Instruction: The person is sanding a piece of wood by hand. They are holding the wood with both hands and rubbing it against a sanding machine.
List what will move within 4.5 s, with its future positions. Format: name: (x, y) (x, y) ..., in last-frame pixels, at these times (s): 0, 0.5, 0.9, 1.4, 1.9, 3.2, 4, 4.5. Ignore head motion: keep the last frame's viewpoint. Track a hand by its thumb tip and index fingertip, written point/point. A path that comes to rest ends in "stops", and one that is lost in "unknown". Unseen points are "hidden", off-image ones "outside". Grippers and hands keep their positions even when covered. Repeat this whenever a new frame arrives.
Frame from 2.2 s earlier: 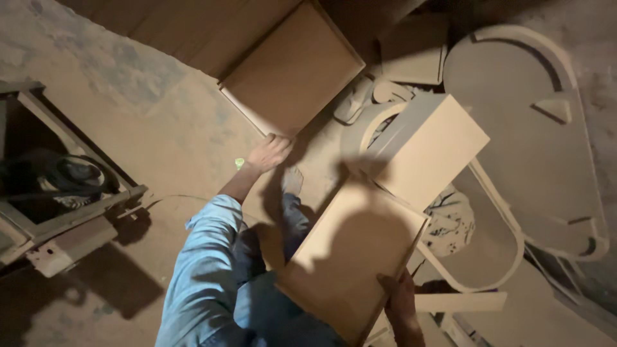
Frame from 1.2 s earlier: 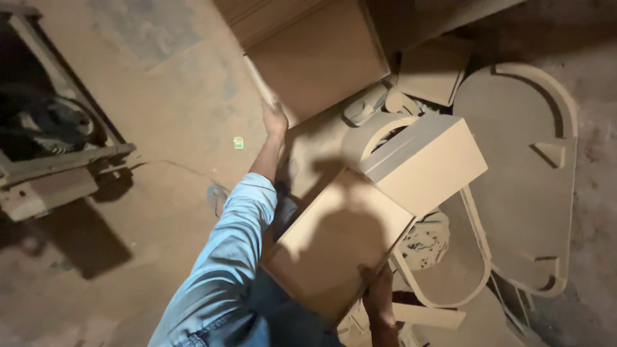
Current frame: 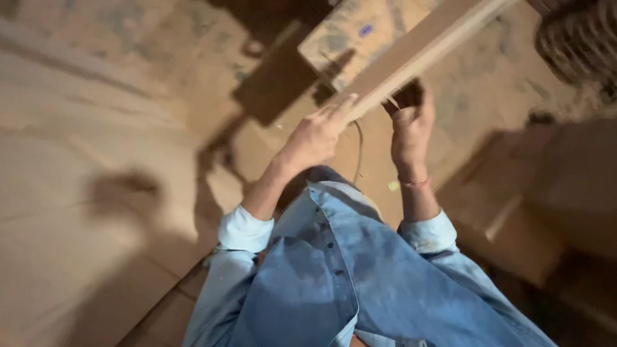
shallow MDF box lid: (419, 50) outside outside outside outside outside outside outside
left hand: (334, 129)/(347, 99) (252, 65)/(247, 61) outside outside outside outside outside outside
right hand: (402, 107)/(412, 76) (309, 16)/(313, 4) outside outside outside outside outside outside

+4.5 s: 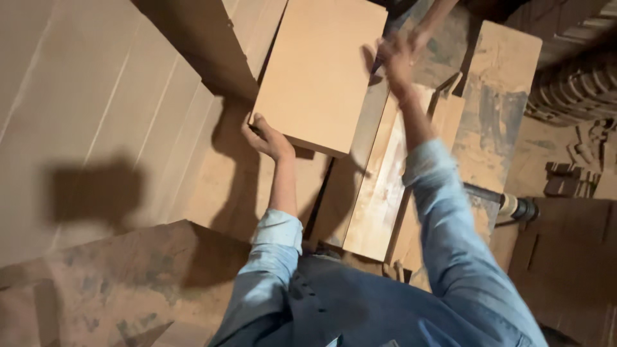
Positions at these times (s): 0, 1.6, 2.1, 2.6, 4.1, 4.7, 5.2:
shallow MDF box lid: (320, 69) (307, 67) stops
open MDF box base: (308, 145) (284, 100) stops
rectangular MDF box: hidden hidden hidden outside (410, 244) (431, 166) (432, 117)
left hand: (256, 116)/(256, 114) (189, 270)/(191, 261) (162, 283)/(168, 273) (73, 346)/(96, 314) (384, 292)/(386, 233) (412, 189)/(412, 146) (433, 117)/(432, 91)

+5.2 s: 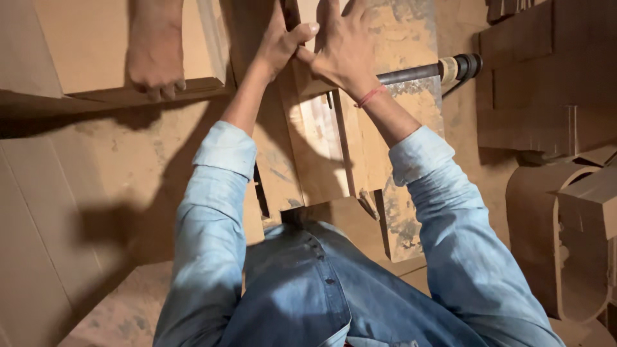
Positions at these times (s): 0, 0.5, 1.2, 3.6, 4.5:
rectangular MDF box: (313, 29) (308, 17) (355, 143) (323, 32) (353, 198)
left hand: (311, 30)/outside outside (335, 219)/(310, 168) (297, 55)/(273, 1) (361, 273)/(336, 215)
right hand: (303, 47)/outside (294, 14)/outside (314, 216)/(368, 206) (309, 85)/(383, 15) (347, 286)/(392, 274)

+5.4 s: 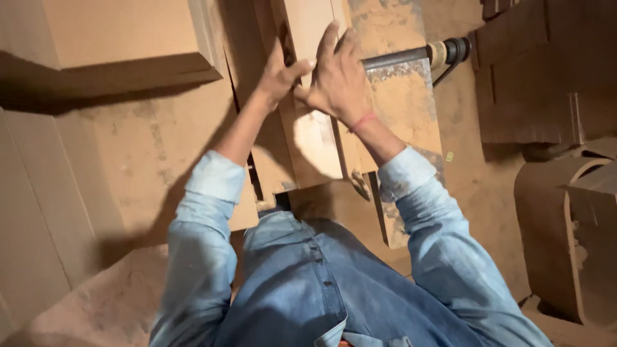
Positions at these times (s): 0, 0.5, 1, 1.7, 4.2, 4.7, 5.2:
rectangular MDF box: (310, 34) outside outside (352, 200) (311, 103) outside outside
shallow MDF box lid: hidden hidden hidden hidden hidden (298, 228) (228, 224)
left hand: (310, 65)/(292, 21) outside (287, 4)/outside (338, 207)/(312, 164) (303, 106)/(299, 77) (206, 267)/(228, 223) (143, 252)/(146, 222)
right hand: (299, 90)/(340, 20) (283, 3)/outside outside (324, 228)/(384, 208) (309, 86)/(351, 30) (266, 288)/(263, 270) (260, 283)/(249, 272)

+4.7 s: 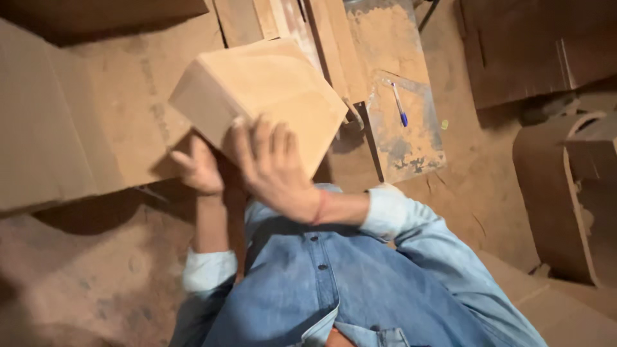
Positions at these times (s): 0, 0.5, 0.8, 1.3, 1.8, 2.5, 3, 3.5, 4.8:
rectangular MDF box: (260, 106) (193, 175) (197, 194) (197, 194) (197, 194) (197, 194) (197, 194) (197, 194) (218, 120)
shallow MDF box lid: (280, 101) (217, 132) (213, 128) (168, 130) (196, 151) (202, 147) (215, 129) (223, 120) (229, 114)
left hand: (190, 147)/(213, 115) (132, 164)/(135, 142) (209, 191)/(159, 166) (166, 194)/(81, 181) (182, 220)/(152, 212) (182, 210)/(159, 204) (189, 187)/(162, 183) (191, 178)/(166, 171) (189, 169)/(172, 163)
right hand: (250, 160)/(242, 115) (250, 194)/(238, 177) (306, 137)/(300, 121) (286, 95)/(283, 77) (292, 147)/(281, 131) (309, 141)/(303, 127) (303, 144)/(303, 129) (309, 134)/(307, 117) (305, 131)/(309, 122)

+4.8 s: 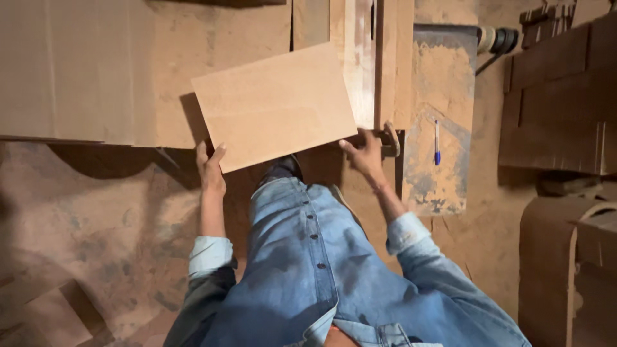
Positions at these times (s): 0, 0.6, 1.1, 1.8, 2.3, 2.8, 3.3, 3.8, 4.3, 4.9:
rectangular MDF box: (275, 111) (284, 117) outside outside outside stops
shallow MDF box lid: (275, 106) (287, 113) outside outside outside stops
closed MDF box: hidden hidden hidden hidden hidden outside (193, 150) (367, 124) (378, 109) (381, 7)
left hand: (224, 147)/(208, 136) (258, 178)/(250, 163) (273, 110)/(256, 77) (224, 85)/(212, 66) outside outside (230, 225)/(127, 208) (347, 208)/(350, 207) (354, 162)/(346, 129) (356, 58)/(350, 31)
right hand: (343, 142)/(349, 135) (317, 141)/(327, 128) outside outside unknown

